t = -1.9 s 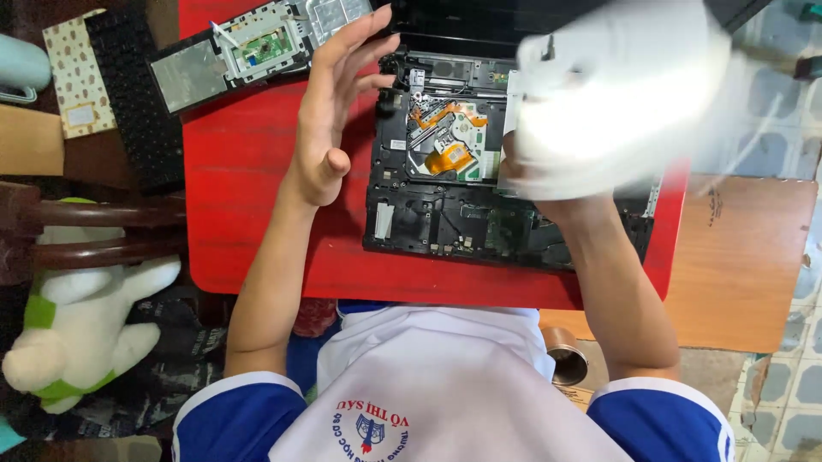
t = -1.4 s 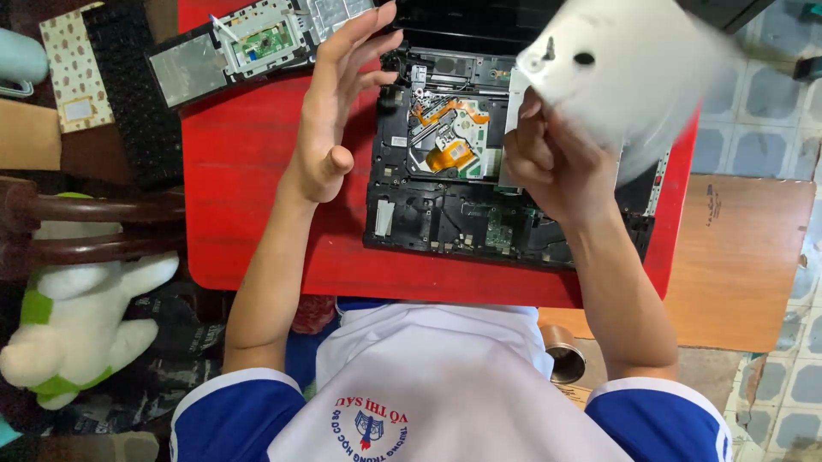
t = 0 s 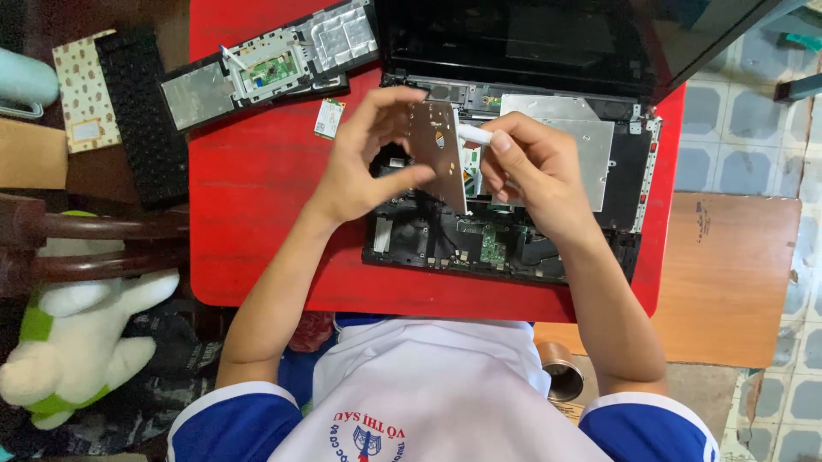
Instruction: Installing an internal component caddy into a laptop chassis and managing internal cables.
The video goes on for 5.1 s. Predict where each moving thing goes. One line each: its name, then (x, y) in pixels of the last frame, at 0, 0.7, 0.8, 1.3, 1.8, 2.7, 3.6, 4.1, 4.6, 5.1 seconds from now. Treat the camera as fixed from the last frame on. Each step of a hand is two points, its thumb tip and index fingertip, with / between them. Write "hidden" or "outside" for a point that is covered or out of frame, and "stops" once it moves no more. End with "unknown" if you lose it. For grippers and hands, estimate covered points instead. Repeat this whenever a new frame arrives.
small perforated metal plate: (438, 150) (379, 159) (384, 149) (394, 147) (389, 134) (415, 127) (424, 120) (425, 123) (427, 126) (427, 130)
white-handled screwdriver: (478, 136) (450, 152) (457, 149) (472, 137) (460, 137) (512, 110) (497, 108) (508, 113) (495, 106) (495, 107)
left hand: (435, 170)/(419, 102) (377, 120)/(377, 77) (374, 111)/(375, 72) (382, 98)/(377, 66) (379, 116)/(369, 78) (399, 110)/(374, 61) (409, 109)/(408, 86) (406, 104)/(410, 92) (406, 104)/(410, 93) (406, 106)/(403, 81)
right hand: (495, 137)/(477, 150) (469, 158)/(454, 152) (473, 153)/(461, 150) (483, 143)/(467, 121) (464, 140)/(461, 136) (516, 93)/(515, 81) (492, 108)/(500, 102) (498, 113)/(498, 81) (497, 114)/(494, 99) (494, 118)/(492, 98)

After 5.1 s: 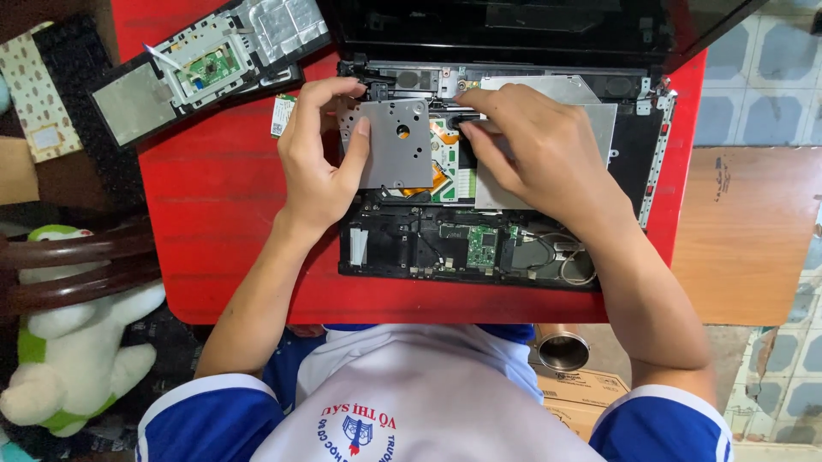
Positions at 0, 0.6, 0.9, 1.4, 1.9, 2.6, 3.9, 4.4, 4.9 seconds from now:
right hand: (468, 125)/(463, 102) (471, 121)/(469, 109) (472, 118)/(470, 106) (475, 122)/(469, 108) (471, 123)/(457, 111) (475, 120)/(459, 102) (473, 123)/(462, 113) (472, 125)/(468, 125) (473, 129)/(469, 118)

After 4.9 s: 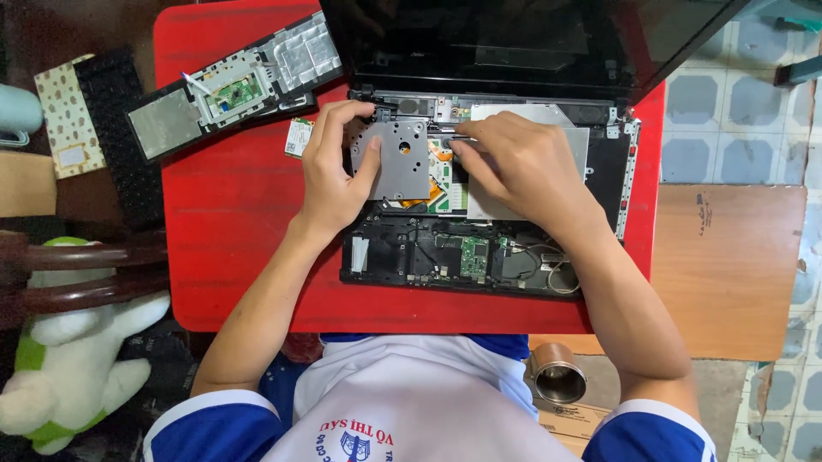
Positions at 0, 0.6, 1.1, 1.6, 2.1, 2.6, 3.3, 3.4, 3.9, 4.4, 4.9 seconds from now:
right hand: (460, 143)/(457, 134) (456, 144)/(453, 130) (460, 145)/(445, 118) (455, 143)/(447, 123) (460, 142)/(447, 117) (462, 149)/(447, 113) (457, 143)/(448, 118) (464, 139)/(452, 126) (461, 140)/(451, 129) (456, 142)/(450, 125) (462, 142)/(453, 115)

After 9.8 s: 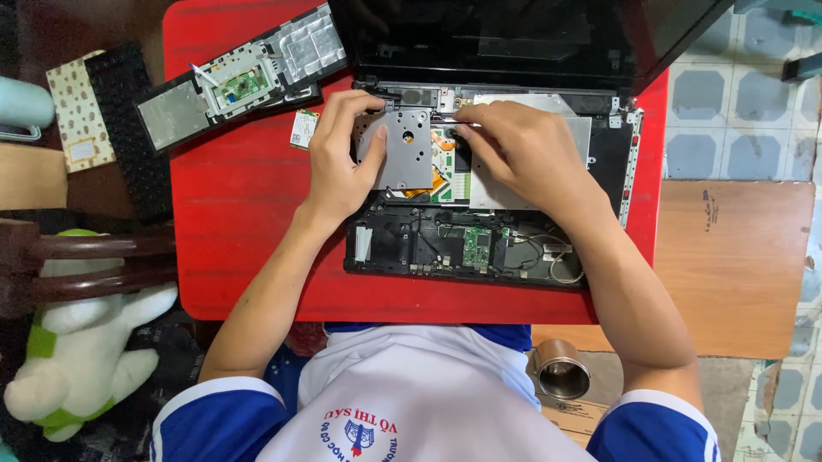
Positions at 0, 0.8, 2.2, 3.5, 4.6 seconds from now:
small perforated metal plate: (393, 149) (392, 149) (396, 164) (409, 156) (415, 157)
left hand: (380, 125)/(383, 104) (380, 125)/(383, 105) (376, 129)/(356, 98) (372, 117)/(360, 104) (387, 149)/(374, 113)
right hand: (463, 129)/(453, 118) (463, 126)/(455, 116) (468, 129)/(457, 104) (468, 120)/(464, 104) (468, 124)/(462, 112)

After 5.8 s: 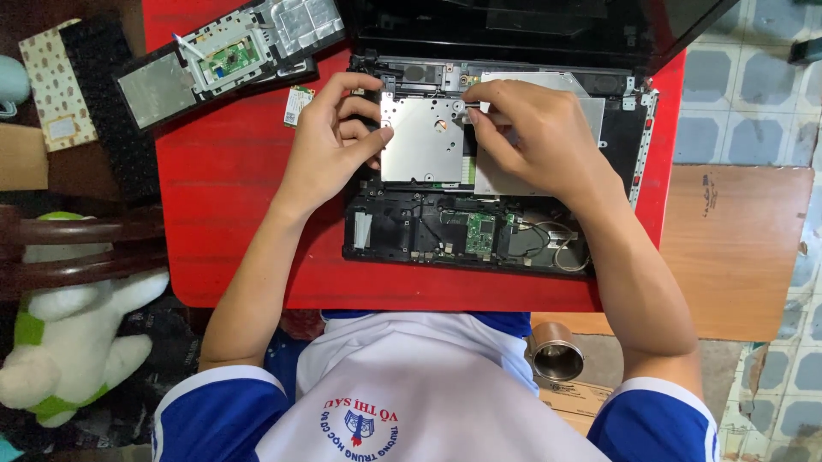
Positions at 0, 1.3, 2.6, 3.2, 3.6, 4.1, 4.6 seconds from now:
left hand: (391, 131)/(380, 90) (387, 135)/(382, 89) (409, 166)/(398, 87) (406, 170)/(394, 79) (404, 170)/(392, 78) (402, 170)/(386, 79) (401, 173)/(390, 87)
right hand: (476, 111)/(470, 102) (473, 113)/(468, 104) (474, 121)/(467, 115) stops

